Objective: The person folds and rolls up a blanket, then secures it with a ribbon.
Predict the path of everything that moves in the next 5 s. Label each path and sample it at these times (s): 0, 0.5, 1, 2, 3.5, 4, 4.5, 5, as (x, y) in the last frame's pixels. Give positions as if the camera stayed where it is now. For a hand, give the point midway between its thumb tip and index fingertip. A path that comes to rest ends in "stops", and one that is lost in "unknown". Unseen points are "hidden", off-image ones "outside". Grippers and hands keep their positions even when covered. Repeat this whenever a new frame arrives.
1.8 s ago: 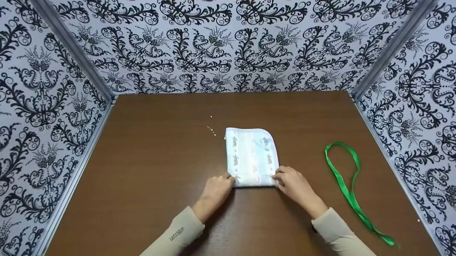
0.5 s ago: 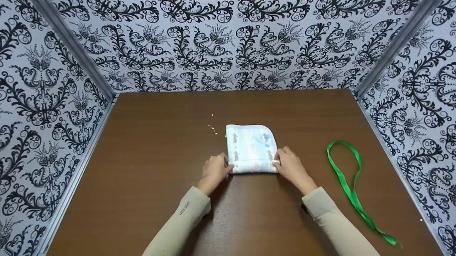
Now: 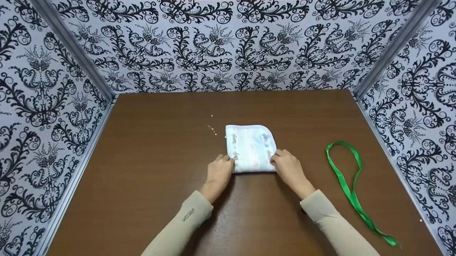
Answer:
left hand: (232, 166) (232, 167) (233, 164) (233, 160) (234, 161) (233, 156) stops
right hand: (273, 165) (273, 168) (272, 164) (272, 159) (274, 162) (274, 157) stops

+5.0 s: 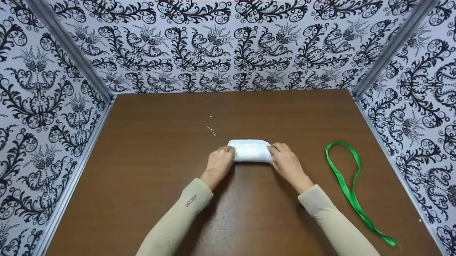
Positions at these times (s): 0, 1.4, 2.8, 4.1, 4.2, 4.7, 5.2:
small white patterned blanket: (252, 151) (255, 149) (263, 174) stops
green satin ribbon: (349, 193) (349, 193) (349, 193) (348, 193) (347, 189) (336, 182) (302, 176)
left hand: (232, 157) (233, 144) (266, 168) (271, 160) (270, 159) (283, 155) (301, 169)
right hand: (270, 156) (268, 154) (294, 179) (355, 187) (352, 183) (318, 168) (300, 172)

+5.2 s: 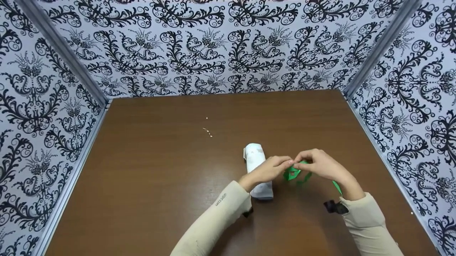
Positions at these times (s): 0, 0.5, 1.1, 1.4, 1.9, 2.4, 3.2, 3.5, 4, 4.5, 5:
green satin ribbon: (297, 173) (298, 162) (289, 146) (276, 141) (268, 147) (267, 148) (265, 160) (264, 156) (257, 145) (249, 140) (243, 144)
left hand: (296, 167) (286, 164) (249, 145) (221, 139) (199, 153) (188, 150) (183, 169) (180, 168) (168, 147) (164, 142) (155, 150)
right hand: (295, 169) (308, 163) (335, 153) (348, 149) (353, 147) (358, 148) (361, 148) (360, 147) (351, 140) (329, 134) (334, 141)

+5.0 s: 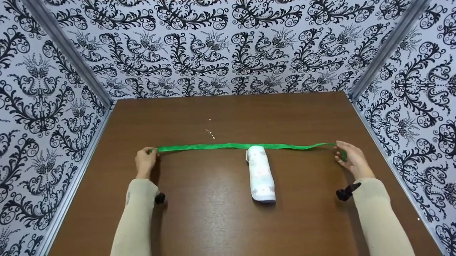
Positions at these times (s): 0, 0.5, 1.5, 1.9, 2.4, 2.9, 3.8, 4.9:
small white patterned blanket: (261, 174) (261, 174) (261, 174) (261, 174) (261, 174) (260, 174) (257, 161) (251, 151)
left hand: (158, 152) (148, 155) (220, 161) (241, 169) (252, 175) (257, 177) (254, 165) (249, 154)
right hand: (338, 144) (351, 150) (290, 166) (277, 172) (271, 175) (270, 175) (267, 162) (260, 152)

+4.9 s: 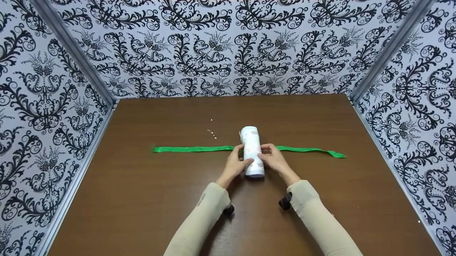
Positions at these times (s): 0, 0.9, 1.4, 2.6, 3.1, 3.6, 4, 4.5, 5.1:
small white patterned blanket: (252, 151) (253, 152) (253, 152) (253, 155) (253, 164) (253, 170) stops
green satin ribbon: (246, 148) (246, 148) (246, 148) (246, 151) (247, 160) (247, 166) (247, 166) (239, 168) (239, 168)
right hand: (261, 153) (262, 151) (264, 152) (261, 160) (262, 169) unknown

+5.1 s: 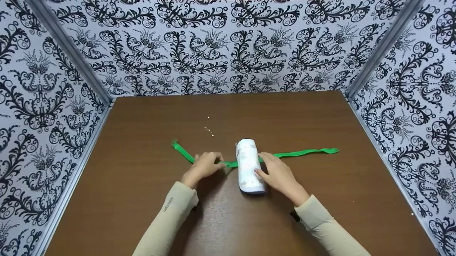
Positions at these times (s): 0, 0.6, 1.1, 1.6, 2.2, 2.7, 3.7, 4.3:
green satin ribbon: (236, 164) (239, 165) (251, 161) (261, 162) (266, 160) (267, 163) (279, 173) (270, 170)
left hand: (226, 167) (238, 164) (255, 166) (258, 167) (255, 161) (266, 158) (279, 166) (282, 151)
right hand: (258, 164) (243, 165) (251, 164) (266, 159) (288, 157) (306, 164) (321, 177) (319, 178)

